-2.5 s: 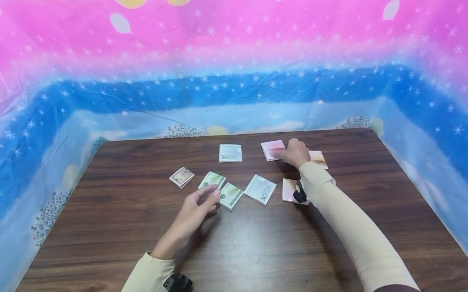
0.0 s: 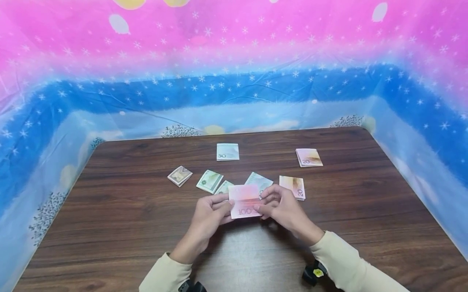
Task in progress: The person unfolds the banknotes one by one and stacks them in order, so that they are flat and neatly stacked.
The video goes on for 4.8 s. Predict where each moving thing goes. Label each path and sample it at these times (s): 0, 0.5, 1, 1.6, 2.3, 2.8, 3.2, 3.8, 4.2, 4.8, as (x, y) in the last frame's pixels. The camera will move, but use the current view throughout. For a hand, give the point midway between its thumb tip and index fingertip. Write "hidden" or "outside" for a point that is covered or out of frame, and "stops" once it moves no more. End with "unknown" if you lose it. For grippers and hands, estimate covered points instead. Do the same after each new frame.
pink 100 banknote: (245, 201) (245, 203) (245, 206) (247, 209) (249, 209) (249, 223) (248, 227) stops
left hand: (230, 197) (236, 198) (241, 202) (232, 201) (223, 204) (223, 216) (222, 218) (223, 209) stops
right hand: (252, 201) (243, 204) (237, 208) (253, 206) (260, 205) (266, 217) (266, 218) (262, 196) (257, 184) (263, 176)

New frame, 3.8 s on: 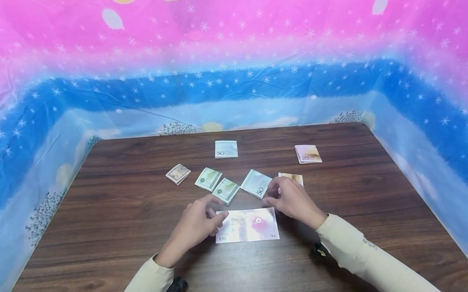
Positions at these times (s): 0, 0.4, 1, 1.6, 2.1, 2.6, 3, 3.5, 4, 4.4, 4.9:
pale green 50 banknote: (256, 183) (255, 183) (255, 182) (255, 181) (259, 179) (251, 185) (242, 198) (241, 200) (244, 202) (243, 201) (247, 201)
left hand: (222, 207) (220, 207) (222, 205) (224, 206) (226, 205) (226, 194) (225, 196) (231, 193) (237, 194) (227, 190) (221, 194)
right hand: (261, 193) (256, 182) (262, 173) (257, 176) (263, 171) (259, 183) (250, 197) (242, 202) (237, 203) (248, 199) (254, 198)

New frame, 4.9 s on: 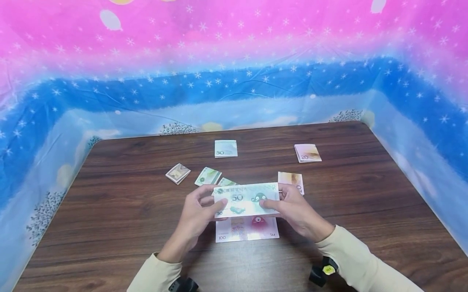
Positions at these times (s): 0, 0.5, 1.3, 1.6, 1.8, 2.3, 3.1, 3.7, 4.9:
pale green 50 banknote: (246, 200) (246, 212) (246, 224) stops
pale green 50 banknote: (226, 148) (226, 148) (226, 148) (226, 148) (226, 148) (226, 148) (229, 150) (240, 153) (237, 187)
left hand: (221, 193) (221, 203) (222, 213) (219, 192) (219, 175) (225, 157) (230, 162) (237, 167) (221, 186)
right hand: (254, 196) (261, 202) (261, 210) (259, 202) (254, 187) (242, 161) (239, 152) (240, 153) (245, 187)

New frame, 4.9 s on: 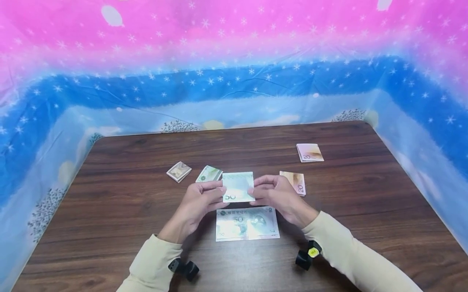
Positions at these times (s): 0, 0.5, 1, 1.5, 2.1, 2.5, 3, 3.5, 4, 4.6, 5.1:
pale green 50 banknote: (238, 187) (240, 191) (243, 194) (246, 194) (248, 198) (247, 210) (248, 223) (249, 225) (248, 230) stops
pink-yellow 20 banknote: (294, 182) (294, 182) (294, 182) (294, 182) (294, 182) (294, 182) (294, 182) (294, 182) (291, 185) (292, 183) (271, 178)
left hand: (222, 185) (230, 188) (238, 190) (229, 186) (223, 190) (223, 201) (225, 212) (224, 209) (223, 204) (225, 203) (233, 196)
right hand: (246, 186) (241, 190) (236, 196) (248, 193) (256, 192) (262, 203) (260, 211) (266, 202) (288, 178) (293, 173) (276, 174)

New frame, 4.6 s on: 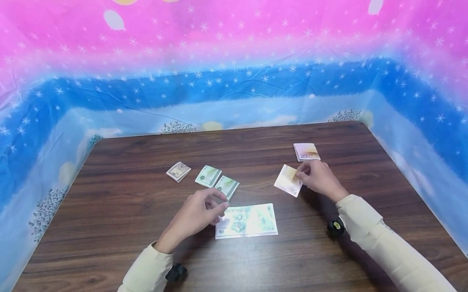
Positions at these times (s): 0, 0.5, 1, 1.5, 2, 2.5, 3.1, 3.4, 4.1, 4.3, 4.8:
pink-yellow 20 banknote: (289, 180) (268, 174) (245, 191) (243, 195) (242, 193) (245, 194) (244, 200) (245, 212) (246, 220) stops
left hand: (224, 201) (232, 194) (232, 191) (230, 191) (238, 189) (228, 186) (222, 192) (222, 203) (221, 212) (220, 207) (217, 201)
right hand: (291, 172) (274, 173) (253, 192) (247, 195) (238, 196) (251, 192) (257, 192) (257, 201) (257, 204) (264, 192) (303, 156)

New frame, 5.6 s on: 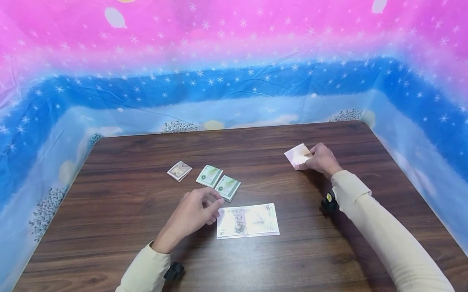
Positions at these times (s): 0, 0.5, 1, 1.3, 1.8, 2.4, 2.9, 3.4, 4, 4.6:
pink-yellow 20 banknote: (298, 157) (290, 154) (258, 181) (247, 191) (245, 192) (245, 193) (249, 194) (247, 203) (248, 221) (248, 221)
left hand: (219, 199) (222, 195) (233, 187) (234, 188) (237, 187) (237, 187) (225, 188) (220, 196) (222, 212) (221, 189)
right hand: (296, 160) (293, 155) (265, 182) (254, 193) (243, 194) (242, 194) (254, 190) (261, 196) (260, 207) (259, 191)

